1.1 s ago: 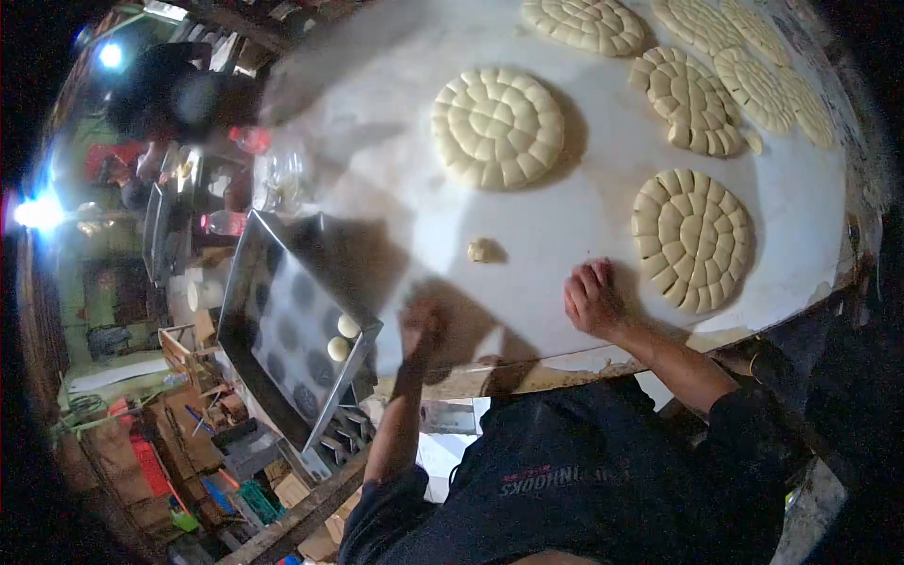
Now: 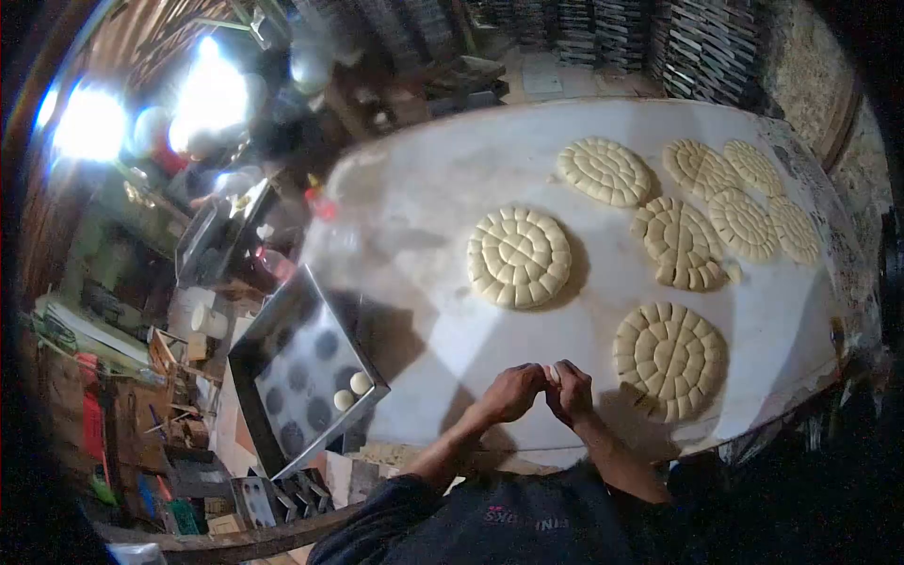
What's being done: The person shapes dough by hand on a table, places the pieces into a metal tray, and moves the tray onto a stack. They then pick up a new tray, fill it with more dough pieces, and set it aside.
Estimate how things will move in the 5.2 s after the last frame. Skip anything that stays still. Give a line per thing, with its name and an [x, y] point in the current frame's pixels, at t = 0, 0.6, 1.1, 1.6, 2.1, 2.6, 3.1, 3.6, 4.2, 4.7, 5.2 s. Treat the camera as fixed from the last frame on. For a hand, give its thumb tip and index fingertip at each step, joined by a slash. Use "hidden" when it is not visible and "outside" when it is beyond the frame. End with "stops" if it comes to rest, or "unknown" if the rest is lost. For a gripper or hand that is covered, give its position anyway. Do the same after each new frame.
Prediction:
round dough ball: hidden hidden hidden hidden hidden [409, 443] [311, 421] stops
round dough ball: hidden hidden hidden [577, 405] [567, 381] [559, 401] [327, 415] stops
pale dough piece: hidden hidden hidden hidden hidden hidden hidden hidden hidden [522, 406] [565, 422]
left hand: [537, 375]/[541, 370] [443, 436]/[445, 432] [451, 444]/[451, 437] [448, 399]/[444, 389] [436, 380]/[432, 369] [401, 454]/[399, 430] [312, 427]/[292, 395] [614, 354]/[616, 332] [664, 289]/[665, 283] [488, 427]/[491, 408] [446, 397]/[442, 388]
right hand: [549, 365]/[553, 371] [445, 437]/[460, 436] [472, 411]/[482, 412] [562, 399]/[572, 386] [556, 368]/[558, 363] [530, 393]/[533, 392] [319, 421]/[319, 411] [702, 403]/[704, 406] [703, 405]/[704, 408] [508, 405]/[535, 396] [565, 401]/[577, 399]

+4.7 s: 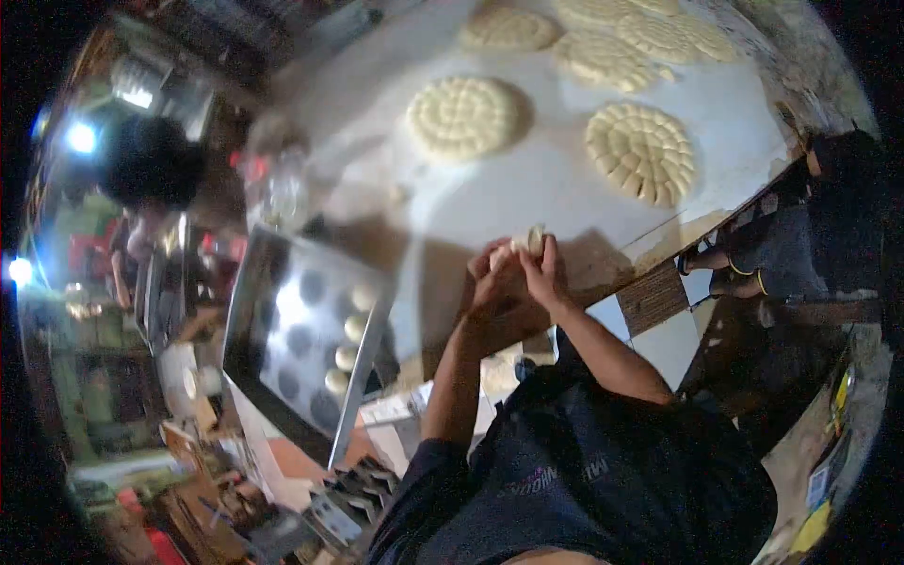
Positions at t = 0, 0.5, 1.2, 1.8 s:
pale dough piece: [534, 242] [584, 236] hidden hidden
left hand: [517, 262]/[509, 240] [455, 274]/[446, 267] [482, 232]/[476, 225] [466, 291]/[474, 285]
right hand: [521, 246]/[541, 227] [572, 215]/[582, 208] [534, 209]/[535, 200] [535, 210]/[535, 206]

